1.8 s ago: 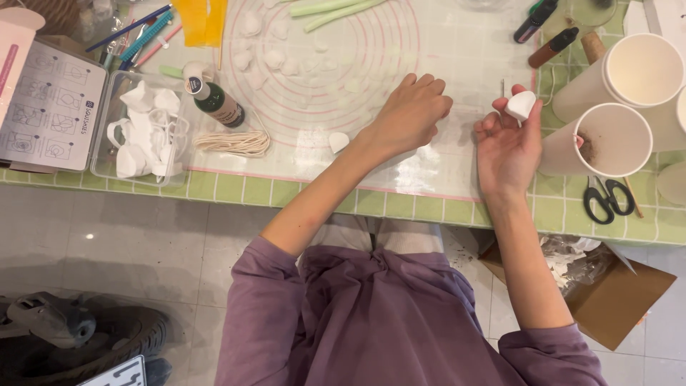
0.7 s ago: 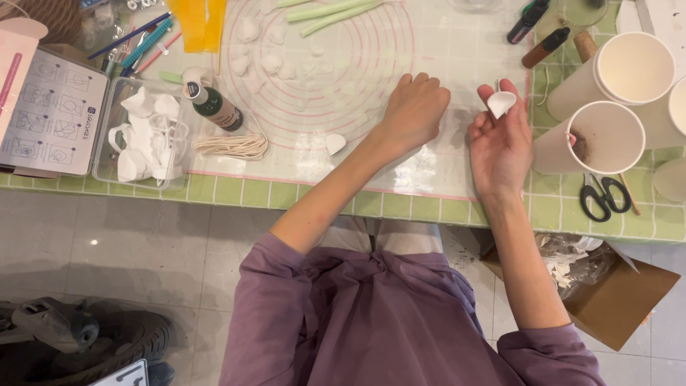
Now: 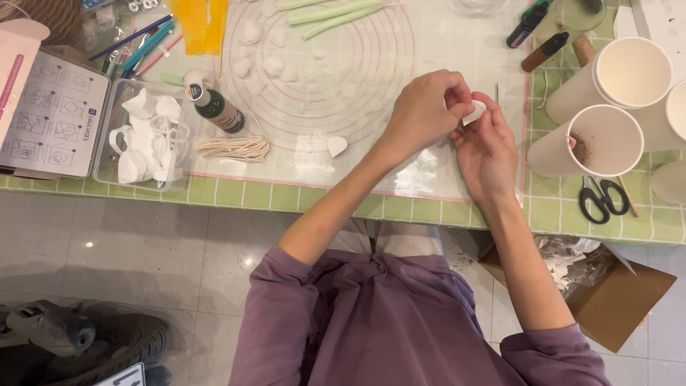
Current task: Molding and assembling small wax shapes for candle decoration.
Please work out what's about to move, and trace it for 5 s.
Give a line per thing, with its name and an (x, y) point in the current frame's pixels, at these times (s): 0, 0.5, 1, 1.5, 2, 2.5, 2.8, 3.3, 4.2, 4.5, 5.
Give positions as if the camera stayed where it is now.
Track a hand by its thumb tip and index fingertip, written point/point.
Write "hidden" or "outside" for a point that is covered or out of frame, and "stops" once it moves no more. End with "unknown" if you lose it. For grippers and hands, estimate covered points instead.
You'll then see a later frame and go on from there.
white concave silicone mold half: (474, 112) (470, 110) (465, 113) (463, 118) (461, 117) (462, 117) (464, 118) (462, 130) (465, 108) (463, 68) (442, 52)
white domed silicone mold half: (337, 145) (337, 145) (337, 145) (337, 145) (337, 145) (436, 126) (457, 123) (465, 118) (468, 96) (465, 59) (444, 45)
left hand: (468, 108)/(462, 106) (471, 107)/(461, 97) (463, 109)/(459, 104) (463, 113)/(456, 107) (364, 145)/(358, 122) (438, 142)/(441, 111) (454, 134)/(464, 109) (460, 148)/(464, 97) (470, 113)/(467, 88) (467, 70)/(466, 57) (448, 48)/(441, 49)
right hand: (488, 112)/(476, 94) (485, 113)/(473, 96) (481, 110)/(463, 96) (471, 118)/(459, 101) (481, 110)/(459, 100) (483, 115)/(460, 102) (479, 121)/(461, 102) (471, 130)/(462, 104) (469, 118)/(467, 73) (475, 76)/(472, 40) (456, 53)/(448, 31)

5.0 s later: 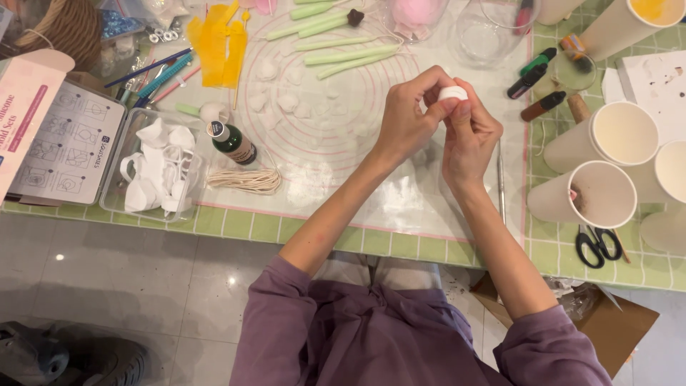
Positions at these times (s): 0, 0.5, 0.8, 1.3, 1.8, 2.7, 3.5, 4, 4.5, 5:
white domed silicone mold half: (453, 92) (450, 90) (464, 86) (454, 89) (452, 102) (452, 86) (457, 97) (449, 96) (429, 71) (408, 102)
left hand: (459, 97)/(452, 97) (455, 98)/(450, 94) (463, 112)/(465, 84) (457, 107)/(456, 90) (457, 108)/(455, 104) (451, 102)/(460, 88) (452, 103)/(454, 74) (454, 113)/(457, 81) (418, 72)/(437, 55) (443, 98)/(444, 94)
right hand: (465, 102)/(456, 79) (462, 99)/(455, 79) (465, 104)/(471, 70) (448, 127)/(478, 66) (449, 112)/(451, 83) (464, 118)/(476, 66) (451, 112)/(462, 72) (454, 107)/(456, 88) (472, 100)/(456, 78) (460, 108)/(456, 94)

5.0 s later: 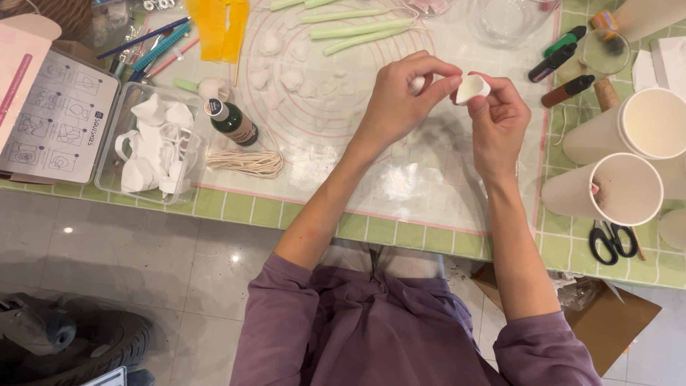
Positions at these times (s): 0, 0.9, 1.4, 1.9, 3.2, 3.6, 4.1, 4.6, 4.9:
white concave silicone mold half: (472, 89) (472, 92) (468, 94) (473, 89) (471, 105) (477, 105) (479, 103) (477, 105) (493, 92)
white domed silicone mold half: (417, 84) (420, 86) (433, 96) (424, 91) (404, 81) (409, 85) (415, 86) (421, 89) (321, 81)
thin pale green wax petal: (469, 87) (460, 93) (460, 94) (463, 90) (453, 76) (449, 79) (446, 93) hidden hidden
left hand: (456, 82)/(457, 77) (457, 88)/(455, 75) (456, 89)/(453, 85) (463, 88)/(459, 76) (444, 76)/(443, 77) (448, 77)/(445, 76) (445, 82)/(446, 83) (448, 88)/(449, 84) (345, 82)/(340, 78)
right hand: (474, 94)/(471, 77) (461, 99)/(472, 79) (455, 103)/(471, 84) (468, 95)/(471, 70) (489, 89)/(466, 99) (459, 99)/(458, 106) (455, 97)/(450, 95) (453, 98)/(452, 94) (509, 72)/(488, 71)

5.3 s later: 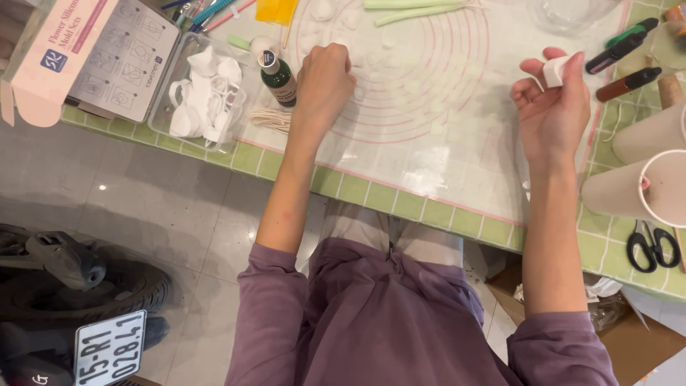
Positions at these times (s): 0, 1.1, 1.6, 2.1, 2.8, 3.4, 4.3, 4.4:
white concave silicone mold half: (555, 72) (596, 67) (551, 70) (477, 90) (475, 100) (477, 95) (473, 101) (472, 101)
thin pale green wax petal: hidden hidden hidden (475, 80) (477, 86) (479, 90) (475, 97) (474, 97)
left hand: (345, 73)/(342, 69) (417, 86)/(419, 76) (438, 84)/(434, 81) (473, 70)/(469, 77) (477, 86)/(472, 86) (477, 86)/(475, 84) (472, 92)/(469, 83) (472, 95)/(468, 85)
right hand: (585, 57)/(548, 53) (622, 68)/(603, 53) (578, 69)/(558, 55) (503, 84)/(481, 80) (496, 88)/(470, 88) (491, 93)/(472, 81) (485, 101)/(472, 79) (483, 103)/(470, 82)

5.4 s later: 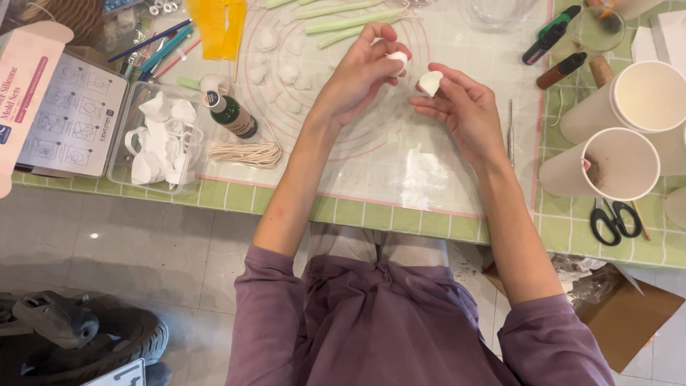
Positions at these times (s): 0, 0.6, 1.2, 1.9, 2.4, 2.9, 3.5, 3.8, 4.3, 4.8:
white concave silicone mold half: (430, 83) (439, 77) (445, 80) (446, 85) (439, 87) (434, 94) (437, 90) (436, 92) (444, 93) (446, 87)
white domed silicone mold half: (398, 61) (428, 58) (445, 73) (450, 74) (440, 75) (436, 86) (438, 80) (439, 80) (447, 79) (445, 78)
left hand: (397, 63)/(395, 37) (422, 66)/(428, 39) (428, 90)/(442, 80) (443, 98)/(438, 57) (442, 98)/(442, 71) (439, 100)/(437, 84) (441, 99)/(437, 84) (435, 102)/(432, 87) (444, 108)/(445, 79) (439, 97)/(440, 73)
right hand: (444, 82)/(428, 67) (456, 77)/(441, 62) (463, 75)/(440, 69) (457, 85)/(449, 60) (448, 99)/(451, 56) (441, 95)/(436, 76) (455, 87)/(448, 67) (437, 106)/(448, 58) (445, 103)/(452, 60) (449, 96)/(444, 61)

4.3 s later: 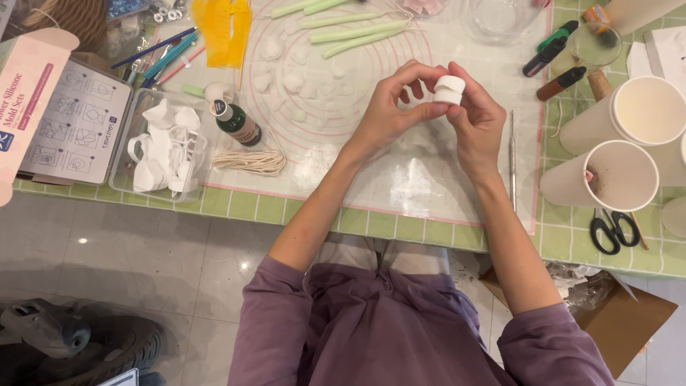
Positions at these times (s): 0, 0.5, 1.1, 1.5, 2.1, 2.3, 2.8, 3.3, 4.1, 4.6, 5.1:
white concave silicone mold half: (447, 96) (449, 91) (450, 97) (449, 96) (448, 95) (444, 99) (441, 102) (439, 103) (423, 90) (426, 97) (441, 98)
white domed silicone mold half: (450, 84) (448, 82) (451, 86) (449, 84) (448, 83) (443, 89) (441, 94) (439, 95) (425, 81) (423, 87) (438, 90)
left hand: (447, 111)/(448, 84) (443, 100)/(445, 77) (446, 101)/(447, 91) (444, 96)/(446, 83) (453, 105)/(447, 60) (452, 107)/(451, 76) (447, 97)/(451, 84) (445, 98)/(448, 85) (432, 94)/(433, 77) (428, 91)/(432, 84) (439, 99)/(429, 82)
right hand: (448, 106)/(454, 65) (452, 100)/(447, 66) (470, 86)/(447, 79) (469, 87)/(444, 78) (445, 100)/(441, 79) (441, 104)/(435, 85) (440, 104)/(437, 86) (437, 104)/(435, 87) (478, 88)/(496, 52) (454, 90)/(438, 70) (441, 100)/(439, 76)

